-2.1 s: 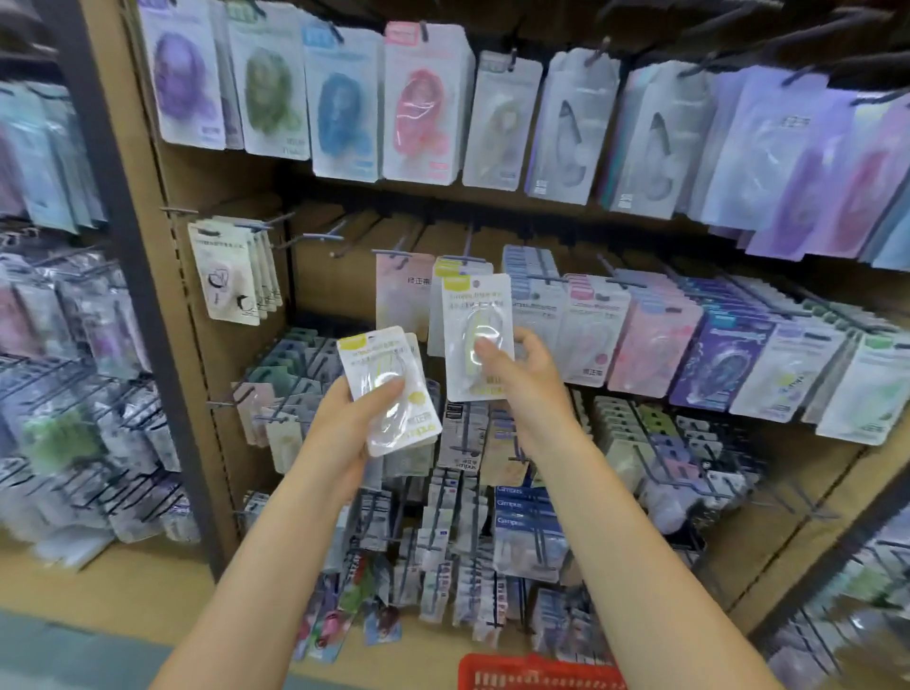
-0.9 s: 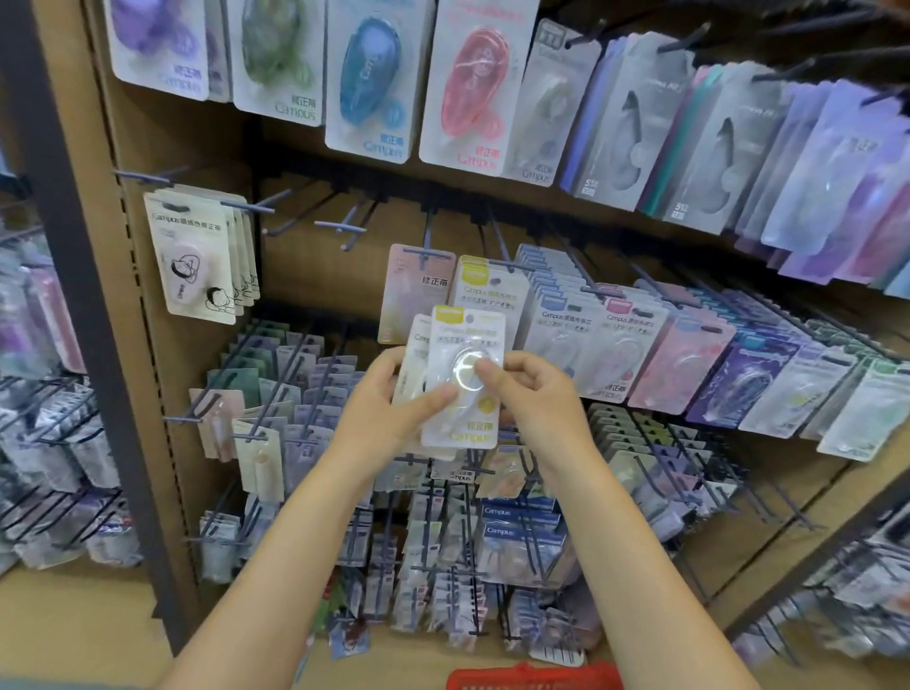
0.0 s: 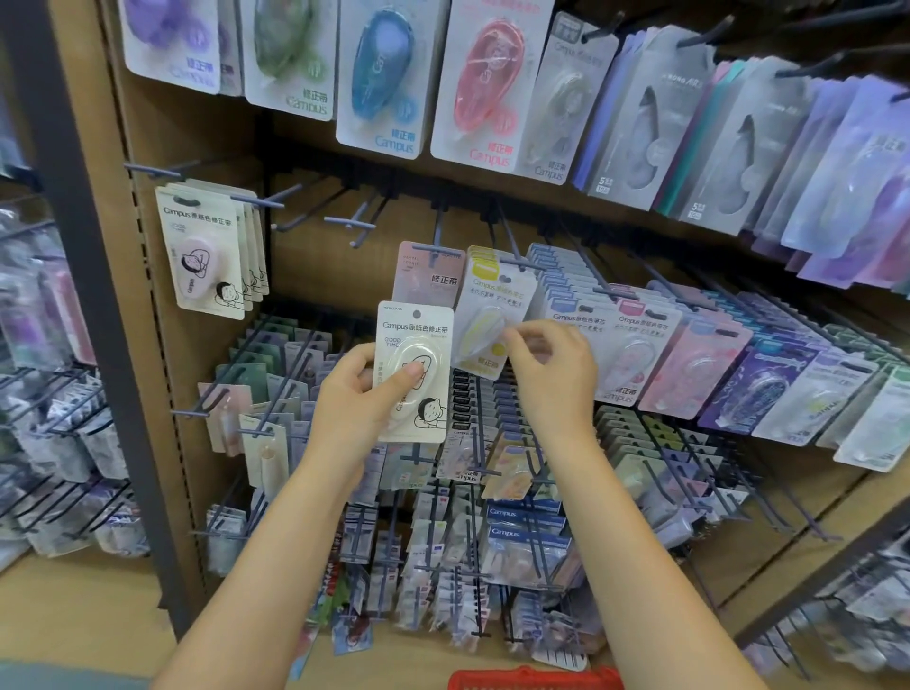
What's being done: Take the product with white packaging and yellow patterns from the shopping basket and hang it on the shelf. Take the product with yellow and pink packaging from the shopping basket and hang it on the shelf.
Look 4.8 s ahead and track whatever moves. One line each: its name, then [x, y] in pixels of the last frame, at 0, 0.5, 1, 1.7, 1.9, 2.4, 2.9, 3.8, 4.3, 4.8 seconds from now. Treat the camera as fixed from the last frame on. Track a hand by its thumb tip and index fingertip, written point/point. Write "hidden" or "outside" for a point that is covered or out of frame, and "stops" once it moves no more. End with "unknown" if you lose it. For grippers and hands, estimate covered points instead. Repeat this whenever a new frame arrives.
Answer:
cream cartoon correction tape pack: [414, 371] [340, 345] [296, 295] [292, 295] [298, 293] [319, 274] [308, 313] hidden hidden hidden
left hand: [417, 364]/[409, 348] [327, 345]/[324, 319] [262, 296]/[259, 283] [241, 279]/[252, 274] [253, 281]/[254, 269] [284, 281]/[289, 270] [415, 601]/[405, 585] outside outside outside
right hand: [509, 329]/[507, 336] [346, 336]/[347, 336] [289, 277]/[293, 283] [277, 263]/[290, 268] [283, 265]/[296, 268] [307, 268]/[312, 273] [478, 593]/[484, 598] outside outside outside

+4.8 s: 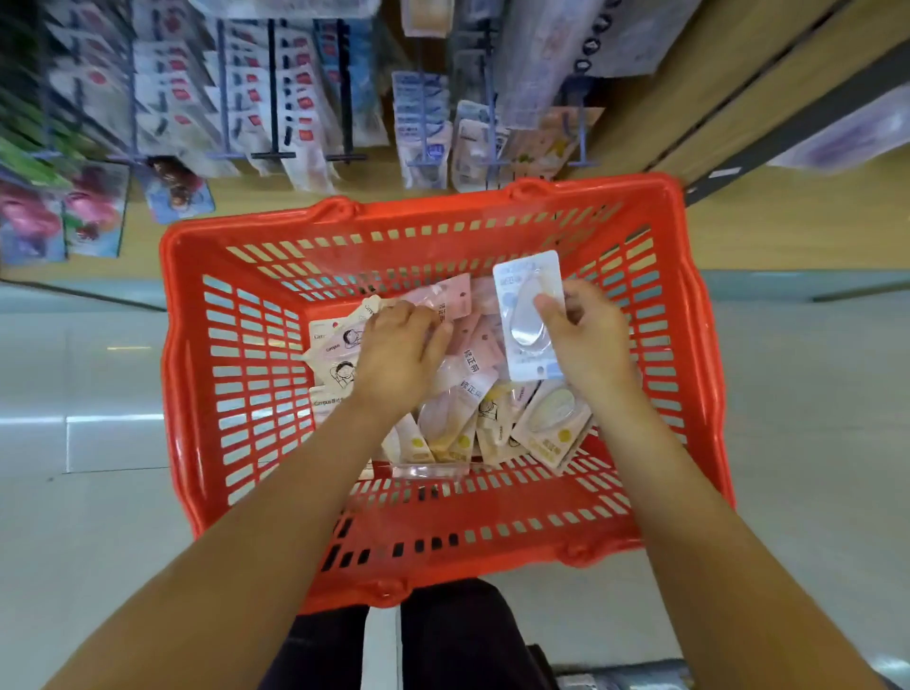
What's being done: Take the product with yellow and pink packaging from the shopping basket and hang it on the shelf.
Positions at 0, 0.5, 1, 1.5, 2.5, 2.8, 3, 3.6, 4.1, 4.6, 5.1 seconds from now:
white and blue correction tape pack: [530, 316] [512, 327] [494, 343] [483, 353] [473, 349] [473, 349] hidden hidden hidden hidden hidden
white and pink correction tape pack: [546, 301] [544, 296] [536, 318] [535, 342] [540, 330] [568, 334] [584, 353] [470, 378] [530, 342] [439, 354] [300, 319]
pink and yellow correction tape pack: hidden hidden hidden hidden hidden [531, 394] [533, 423] [430, 453] [460, 374] [364, 371] [62, 452]
pink and yellow correction tape pack: hidden hidden hidden hidden hidden [510, 334] [508, 353] [393, 364] [382, 368] [328, 303] hidden
pink and yellow correction tape pack: [466, 381] [457, 368] [458, 370] [447, 370] [441, 343] [437, 376] [453, 411] hidden hidden hidden hidden
pink and yellow correction tape pack: [434, 304] [434, 313] [428, 328] [414, 345] [397, 351] [401, 356] [422, 365] [369, 321] [355, 320] hidden hidden
left hand: [447, 326]/[435, 334] [452, 346]/[432, 317] [449, 350]/[421, 304] [441, 336]/[402, 339] [407, 328]/[392, 345] [424, 352]/[401, 340] [440, 358]/[424, 342] [423, 349]/[374, 334] [386, 360]/[374, 334] [386, 373]/[377, 345] unknown
right hand: [543, 300]/[543, 300] [514, 319]/[556, 300] [493, 337]/[545, 292] [506, 344]/[539, 318] [517, 332]/[530, 310] [554, 344]/[555, 312] [574, 369]/[569, 333] [470, 396]/[461, 346] [530, 341]/[516, 322] [423, 367]/[426, 333] unknown

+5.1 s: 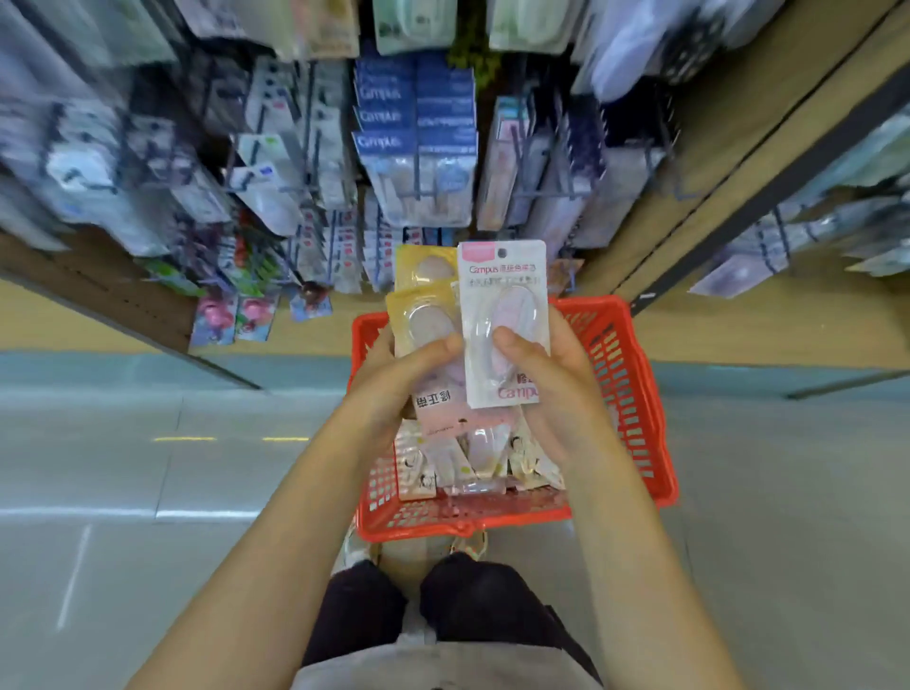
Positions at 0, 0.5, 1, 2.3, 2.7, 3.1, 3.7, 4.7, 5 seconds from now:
white and pink correction tape pack: [503, 323] hidden outside hidden hidden hidden hidden hidden hidden

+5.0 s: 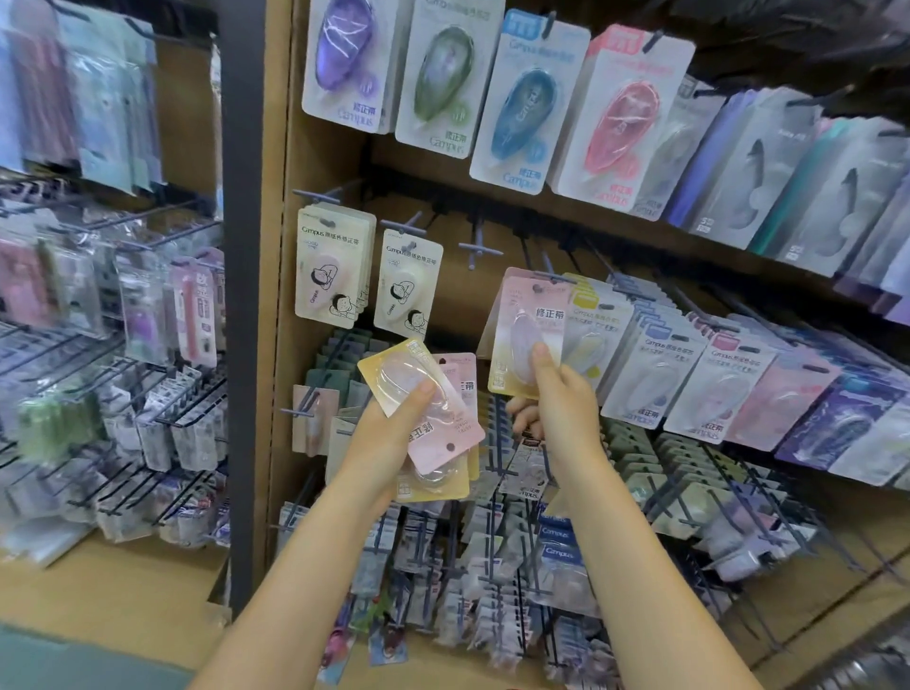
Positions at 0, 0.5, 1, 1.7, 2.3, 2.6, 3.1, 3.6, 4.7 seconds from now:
pink and yellow correction tape pack: [529, 336] [543, 318] [543, 318] [543, 318] [543, 318] [543, 318] hidden hidden hidden
pink and yellow correction tape pack: [421, 404] [455, 416] [536, 403] [554, 466] [539, 422] [536, 378] [530, 337] [536, 300] hidden
pink and yellow correction tape pack: [461, 391] hidden hidden hidden hidden hidden [478, 380] [521, 383] [548, 280]
pink and yellow correction tape pack: [434, 472] [459, 484] [468, 445] [492, 437] [469, 412] [459, 376] [441, 380] [461, 383] [523, 346]
left hand: [431, 381]/[435, 374] [478, 399]/[467, 385] [485, 423]/[472, 399] [542, 459]/[504, 397] [517, 419]/[479, 374] [500, 380]/[464, 341] [464, 367]/[438, 339] [481, 384]/[474, 354] [519, 346]/[512, 331]
right hand: [542, 342]/[523, 370] [481, 439]/[492, 444] [582, 405]/[570, 408] [522, 391]/[538, 397] [525, 388]/[529, 368] [524, 358]/[534, 321] [518, 323]/[566, 293] [506, 381]/[503, 379] [533, 357]/[533, 354]

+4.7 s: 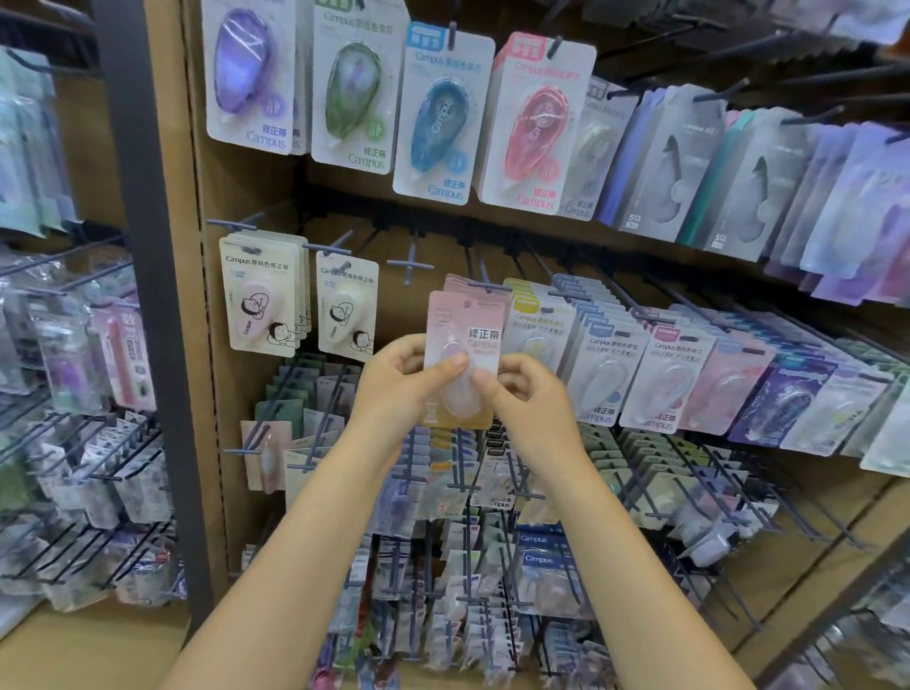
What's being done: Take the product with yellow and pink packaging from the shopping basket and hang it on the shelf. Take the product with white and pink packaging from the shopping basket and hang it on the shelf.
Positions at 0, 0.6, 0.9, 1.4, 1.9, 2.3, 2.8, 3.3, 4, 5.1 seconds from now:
pink and yellow correction tape pack: [464, 359] [473, 350] [470, 337] stops
left hand: [461, 359]/[454, 343] [475, 348]/[443, 333] [462, 347]/[450, 289] [468, 389]/[454, 358] outside outside outside outside outside outside
right hand: [475, 369]/[476, 365] [487, 355]/[513, 324] [475, 353]/[496, 296] [518, 398]/[516, 364] outside outside outside outside outside outside

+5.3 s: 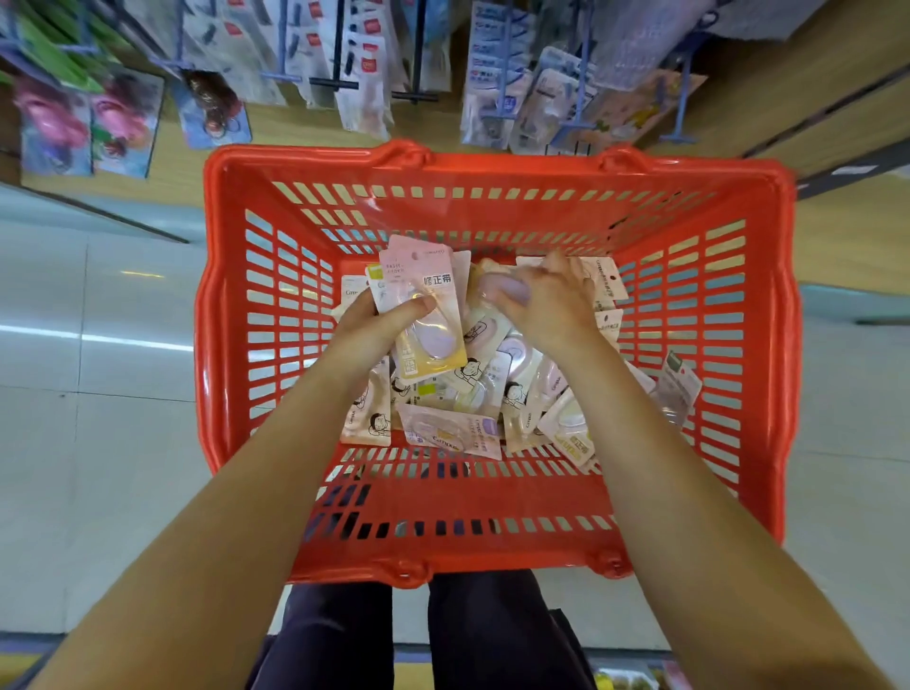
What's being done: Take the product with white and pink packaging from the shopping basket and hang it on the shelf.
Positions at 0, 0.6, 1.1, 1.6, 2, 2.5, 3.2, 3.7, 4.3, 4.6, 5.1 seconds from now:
white and blue correction tape pack: hidden hidden [450, 279] [457, 284] [464, 289] [489, 416] hidden hidden hidden hidden hidden
white and yellow correction tape pack: [380, 286] [373, 294] [357, 297] hidden hidden hidden hidden hidden hidden hidden hidden
bunch of pink and yellow correction tape packs: [425, 313] [427, 315] [406, 312] [421, 325] [414, 354] [362, 448] hidden hidden hidden hidden hidden
pink and yellow correction tape pack: [505, 289] [512, 329] [500, 300] [478, 308] [513, 329] [624, 440] hidden hidden hidden hidden hidden
left hand: [430, 298]/[424, 286] [424, 298]/[425, 303] [412, 301]/[401, 299] [436, 344]/[414, 296] [425, 358]/[426, 323] [427, 451]/[396, 324] unknown
right hand: [490, 290]/[515, 270] [493, 312]/[529, 296] [495, 285]/[497, 290] [457, 314]/[498, 265] [483, 335]/[487, 305] [631, 476]/[574, 362] unknown

